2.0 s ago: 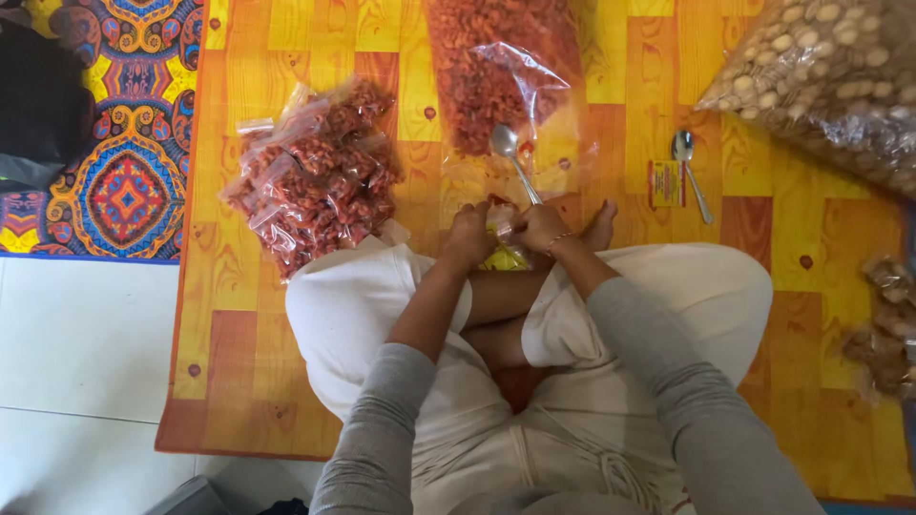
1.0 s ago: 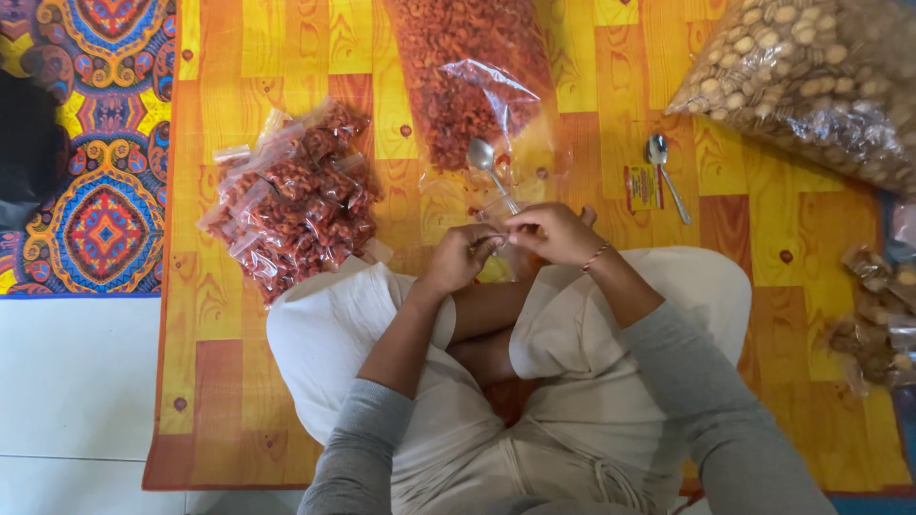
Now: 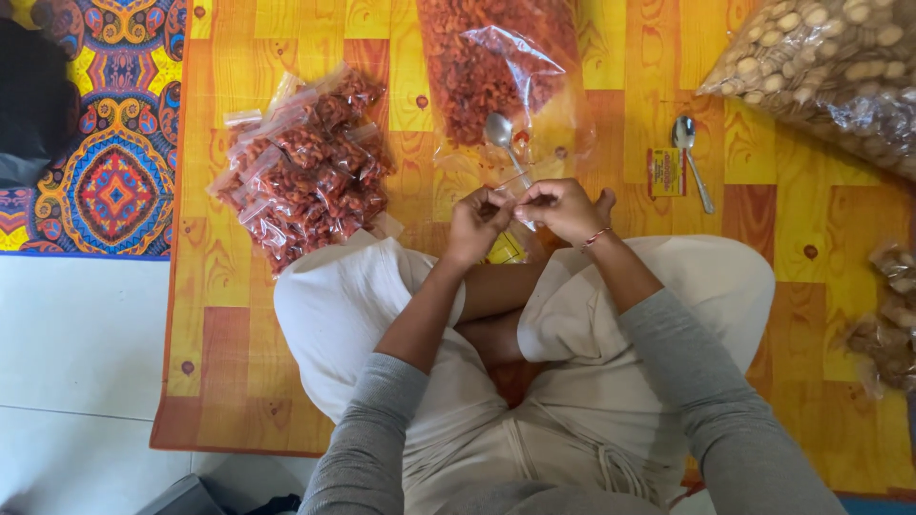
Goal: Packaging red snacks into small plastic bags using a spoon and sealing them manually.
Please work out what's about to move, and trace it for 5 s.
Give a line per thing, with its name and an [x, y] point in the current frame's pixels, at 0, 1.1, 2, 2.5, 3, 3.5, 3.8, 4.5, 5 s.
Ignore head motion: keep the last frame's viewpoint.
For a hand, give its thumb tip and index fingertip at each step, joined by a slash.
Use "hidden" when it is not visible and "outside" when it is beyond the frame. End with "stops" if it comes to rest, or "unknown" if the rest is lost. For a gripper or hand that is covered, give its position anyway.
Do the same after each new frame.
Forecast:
small clear zip bag: [514, 203] [513, 214] [451, 190] [431, 184] [448, 190] [450, 186] [456, 187] [475, 194] [477, 193]
large metal spoon: [510, 150] [510, 150] [510, 150] [510, 150] [510, 150] [504, 153] [511, 149] [541, 124] [551, 159]
left hand: [518, 204]/[513, 201] [522, 237]/[518, 184] [476, 195]/[451, 167] [461, 195]/[427, 170] [472, 200]/[444, 176] [475, 197]/[449, 174] [479, 198]/[452, 174] [493, 202]/[472, 177] [494, 198]/[475, 175]
right hand: [519, 216]/[523, 203] [517, 219]/[516, 209] [530, 206]/[536, 196] [551, 187]/[552, 181] [526, 198]/[540, 193] [532, 179]/[541, 175] [547, 161]/[547, 157] [560, 129]/[559, 126] [589, 168]/[587, 164]

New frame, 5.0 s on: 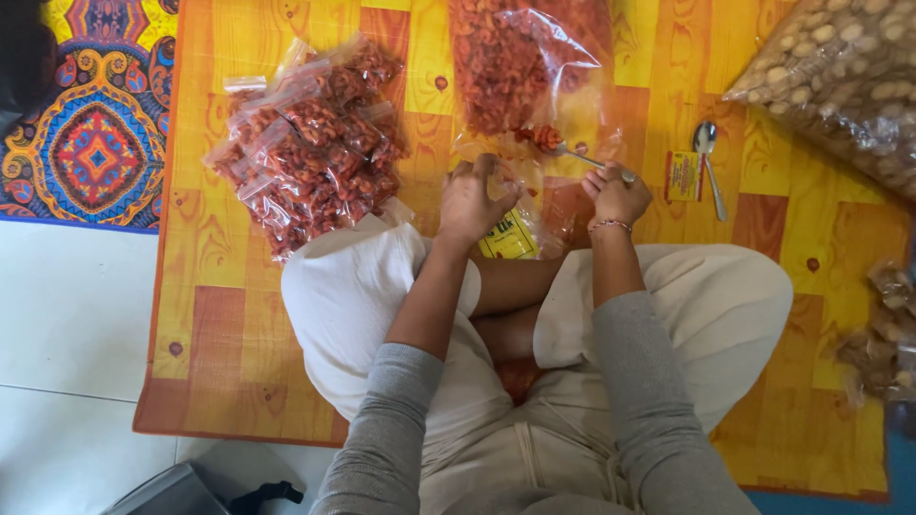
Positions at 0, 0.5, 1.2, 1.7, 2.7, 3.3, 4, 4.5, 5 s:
small clear zip bag: [499, 185] [502, 180] [496, 170] [477, 165] [488, 172] [505, 184] [491, 176] [470, 169] [484, 171]
large metal spoon: [575, 154] [578, 183] [574, 159] [567, 155] [575, 173] [560, 181] [594, 152] [531, 151] [560, 166]
left hand: [517, 191]/[498, 166] [523, 191]/[503, 162] [519, 181]/[493, 155] [501, 168]/[474, 150] [507, 175]/[482, 149] [522, 195]/[504, 165] [518, 183]/[489, 158] [494, 168]/[468, 154] [506, 178]/[482, 155]
right hand: [609, 166]/[607, 162] [615, 180]/[614, 179] [612, 168]/[610, 158] [590, 168]/[592, 164] [610, 181]/[607, 175] [592, 172]/[589, 171] [612, 163]/[612, 156] [551, 158]/[551, 154] [589, 176]/[592, 173]

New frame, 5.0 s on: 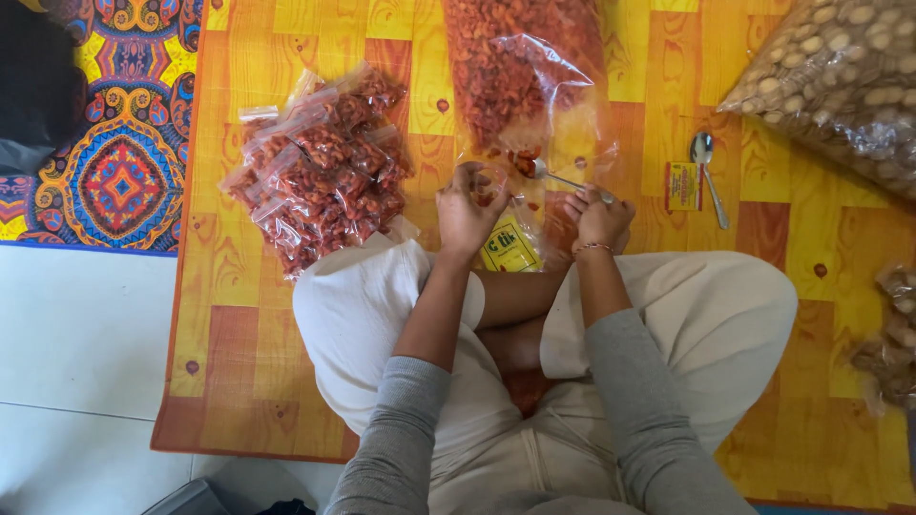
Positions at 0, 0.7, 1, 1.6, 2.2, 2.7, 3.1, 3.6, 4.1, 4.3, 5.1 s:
small clear zip bag: [485, 185] [510, 197] [511, 194] [509, 191] [442, 176] [445, 173] [451, 175] [499, 189] [507, 192] [506, 189] [497, 177]
large metal spoon: [560, 177] [564, 199] [543, 201] [538, 193] [537, 142] [521, 155] [546, 170] [585, 185] [556, 192] [537, 193] [579, 165]
left hand: [506, 190]/[483, 169] [522, 212]/[506, 174] [527, 209]/[508, 167] [529, 203]/[511, 170] [468, 177]/[434, 150] [468, 177]/[435, 149] [472, 182]/[443, 153] [509, 202]/[490, 168] [519, 207]/[500, 173] [518, 205]/[500, 172] [514, 192]/[492, 163]
right hand: [589, 186]/[592, 184] [596, 194]/[593, 191] [557, 210]/[549, 202] [575, 224]/[564, 210] [561, 152]/[560, 148] [545, 162]/[546, 160] [584, 176]/[579, 172] [622, 190]/[619, 186] [587, 194]/[581, 189] [553, 203]/[547, 194] [609, 181]/[606, 168]

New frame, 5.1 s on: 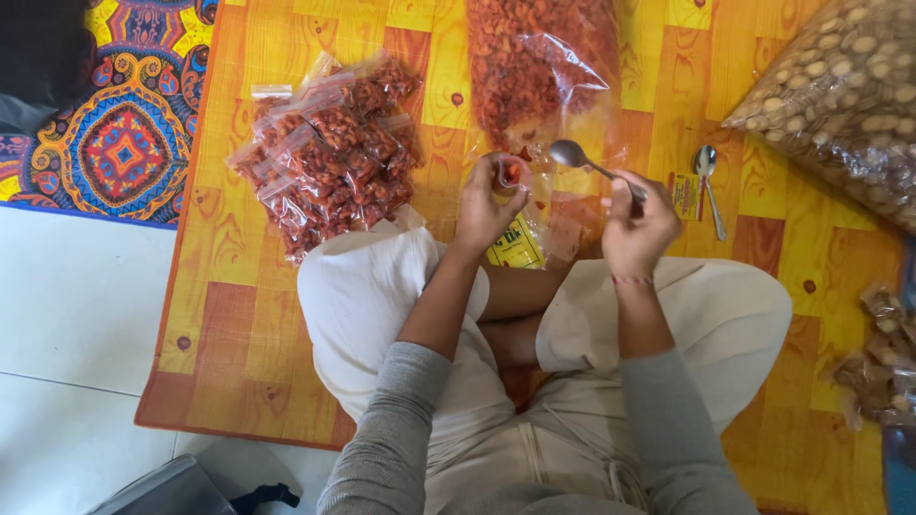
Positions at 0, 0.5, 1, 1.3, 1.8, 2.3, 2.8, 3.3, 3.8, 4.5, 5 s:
small clear zip bag: [511, 176] [457, 160] [460, 162] [459, 163] [482, 167] [516, 187] [508, 178] [520, 184] [540, 187] [545, 203] [543, 213]
large metal spoon: [595, 167] [541, 173] [555, 159] [537, 170] [572, 188] [580, 179] [595, 159] [543, 157] stops
left hand: [527, 192]/[507, 161] [479, 166]/[448, 146] [482, 169]/[451, 146] [482, 169]/[451, 147] [502, 178]/[478, 153] [534, 207]/[517, 170] [533, 189]/[513, 160] [545, 198]/[521, 168] [545, 220]/[528, 158] [550, 200]/[549, 188] [540, 189]/[547, 182]
right hand: [622, 186]/[621, 173] [565, 181]/[562, 180] [576, 170]/[577, 163] [558, 176]/[555, 172] [597, 197]/[598, 195] [616, 179]/[614, 175] [625, 169]/[618, 160] [556, 195]/[558, 174] [565, 185]/[563, 182] [574, 187]/[568, 183] [559, 193]/[556, 186]

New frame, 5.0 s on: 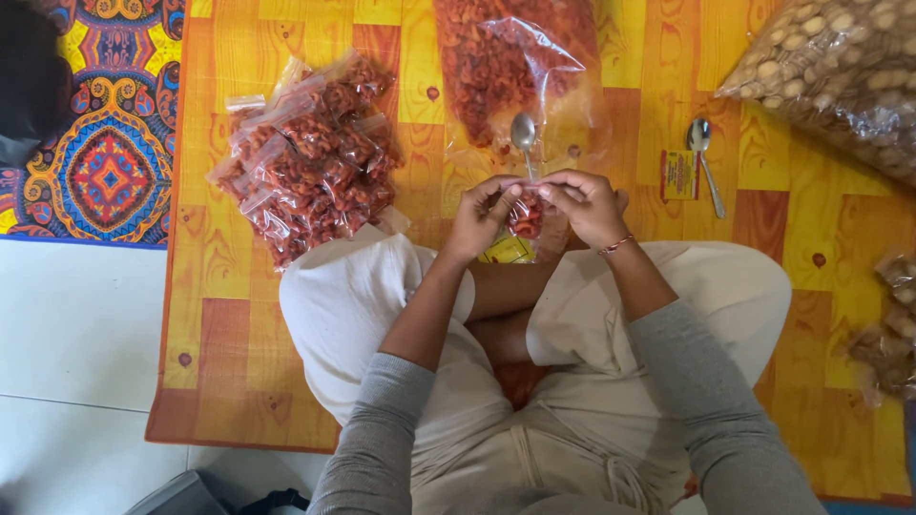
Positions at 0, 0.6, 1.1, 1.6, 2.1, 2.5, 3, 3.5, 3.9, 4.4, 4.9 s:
small clear zip bag: [527, 209] [524, 218] [529, 212] [534, 212] [535, 212] [537, 211] [530, 209] [535, 221] [542, 220] [536, 203] [542, 185]
left hand: [520, 185]/[527, 177] [517, 187]/[528, 189] [512, 183]/[534, 187] [527, 194]/[531, 187] [529, 197]/[533, 190] [528, 197]/[533, 191] [514, 189]/[517, 188] [525, 196]/[526, 191] [529, 198]/[527, 193] [535, 202]/[523, 176] [535, 207]/[527, 184]
right hand: [542, 187]/[539, 179] [555, 184]/[538, 169] [535, 201]/[538, 195] [538, 195]/[539, 191] [539, 196]/[537, 192] [538, 196]/[538, 195] [549, 190]/[558, 190] [542, 210]/[551, 186] [559, 193]/[556, 195] [534, 227]/[538, 186] [532, 226]/[545, 194]

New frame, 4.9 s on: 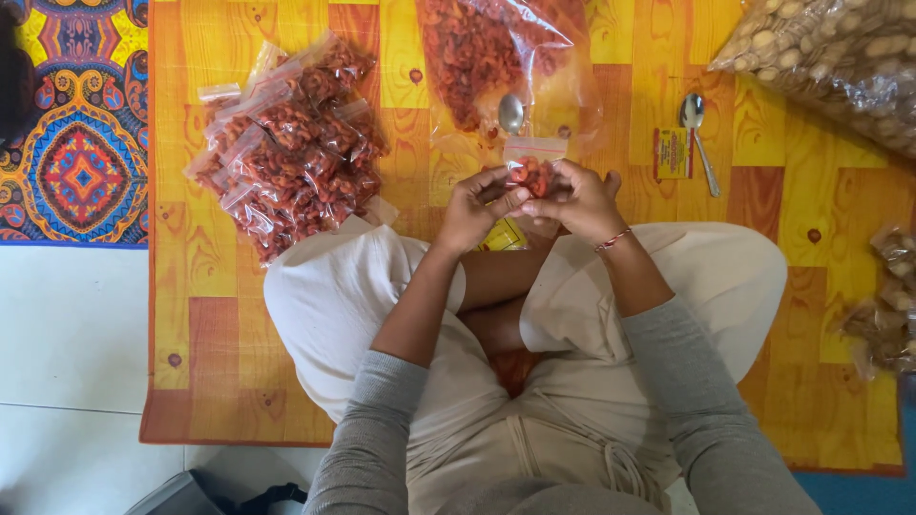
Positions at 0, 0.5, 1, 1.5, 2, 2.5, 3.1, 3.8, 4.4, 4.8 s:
small clear zip bag: [532, 169] [534, 183] [533, 190] [533, 191] [528, 185] [524, 192] [525, 212] [521, 214] [264, 120] [257, 142]
left hand: [526, 191]/[517, 168] [532, 202]/[525, 182] [533, 201]/[525, 180] [530, 198]/[526, 184] [527, 185]/[530, 180] [520, 180]/[522, 180] [510, 183]/[515, 183] [499, 183]/[507, 188] [238, 114]/[249, 112] [223, 140]/[230, 141]
right hand: [523, 211]/[535, 178] [514, 192]/[531, 176] [534, 185]/[540, 161] [523, 190]/[528, 154] [532, 183]/[537, 163] [535, 175]/[536, 164] [529, 186]/[532, 179] [529, 181]/[534, 171] [542, 176]/[535, 174] [542, 177]/[542, 169]

